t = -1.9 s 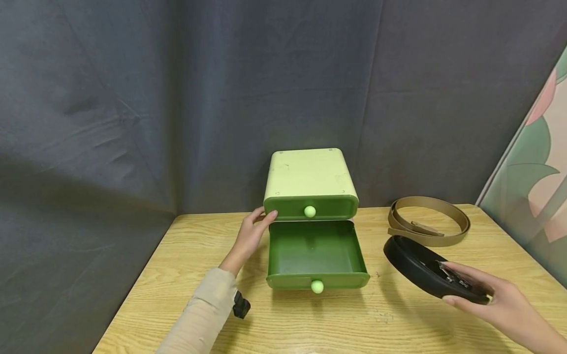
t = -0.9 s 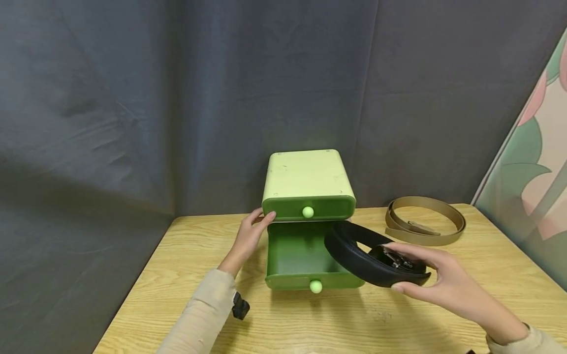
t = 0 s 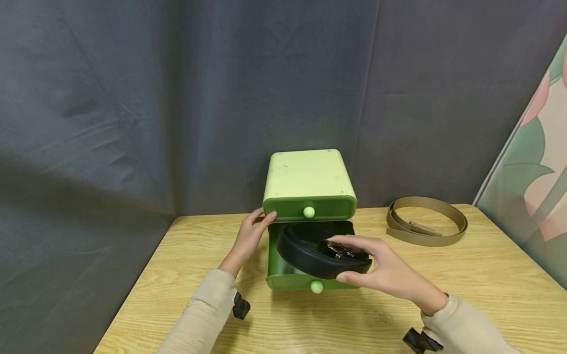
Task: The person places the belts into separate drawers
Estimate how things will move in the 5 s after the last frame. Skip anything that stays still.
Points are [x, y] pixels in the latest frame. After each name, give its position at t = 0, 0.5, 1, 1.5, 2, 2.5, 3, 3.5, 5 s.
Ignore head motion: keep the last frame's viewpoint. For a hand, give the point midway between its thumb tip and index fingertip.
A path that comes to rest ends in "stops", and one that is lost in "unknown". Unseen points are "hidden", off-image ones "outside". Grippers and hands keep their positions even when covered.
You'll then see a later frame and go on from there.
black leather belt: [322, 252] [315, 250] [311, 249] [307, 247] [308, 250] stops
right hand: [340, 258] [329, 254] [325, 252] [320, 250] [322, 260] [323, 264] [325, 259] [343, 250] [369, 270]

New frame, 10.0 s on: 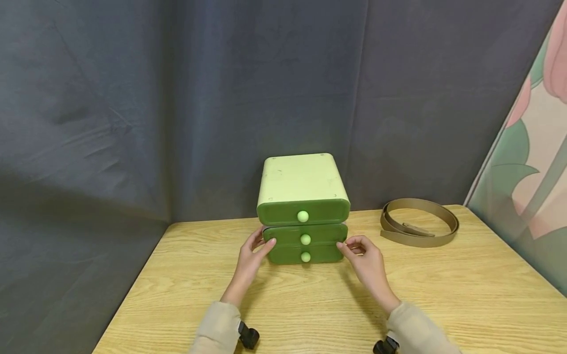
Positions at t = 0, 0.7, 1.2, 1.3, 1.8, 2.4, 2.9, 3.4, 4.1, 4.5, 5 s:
green drawer with round knob: [306, 255] [306, 255] [306, 255] [306, 255] [304, 254] [305, 254] [305, 254] [305, 255] [306, 258] [306, 263] [307, 270]
right hand: [348, 244] [321, 256] [311, 256] [311, 255] [310, 256] [309, 256] [309, 256] [309, 257] [309, 262] [310, 271] [310, 288]

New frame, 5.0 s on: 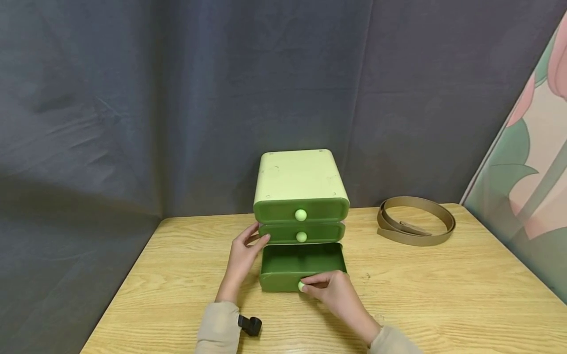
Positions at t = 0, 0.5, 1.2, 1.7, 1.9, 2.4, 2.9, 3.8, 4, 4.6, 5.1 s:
right hand: [306, 288] [307, 302] [310, 318] [333, 301] [349, 289] [385, 255] [411, 236] [410, 223] [407, 226] [404, 235] [406, 235]

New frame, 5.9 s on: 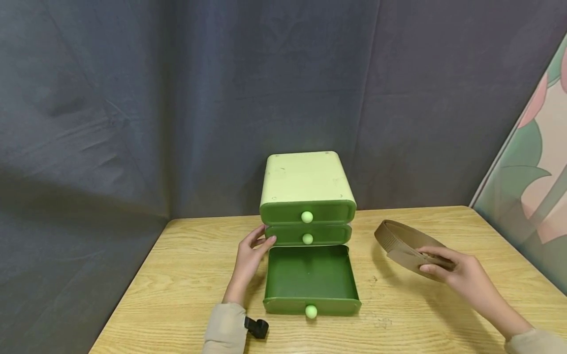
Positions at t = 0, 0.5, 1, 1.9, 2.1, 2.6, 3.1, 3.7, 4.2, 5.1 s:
tan woven belt: [413, 250] [404, 265] [376, 271] [324, 274] [320, 273] [311, 279] [308, 276] stops
right hand: [426, 260] [422, 273] [395, 284] [346, 293] [340, 291] [333, 295] [325, 287] [326, 280] [320, 279] [321, 293]

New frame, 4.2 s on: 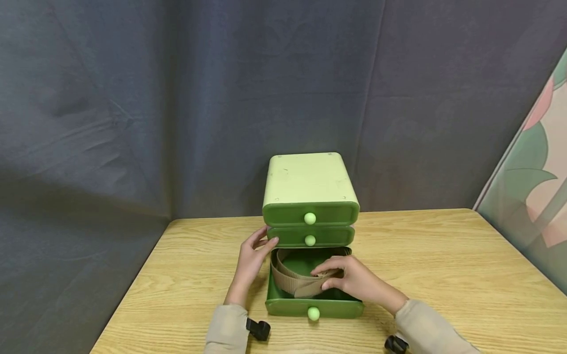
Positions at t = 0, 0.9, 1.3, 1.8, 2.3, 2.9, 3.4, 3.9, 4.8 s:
green drawer with round knob: [314, 284] [314, 284] [314, 284] [314, 284] [314, 284] [313, 285] [313, 281] [313, 273] [311, 261]
right hand: [323, 281] [323, 295] [331, 284] [355, 280] [363, 289] [359, 294] [358, 287] [356, 270] [353, 255]

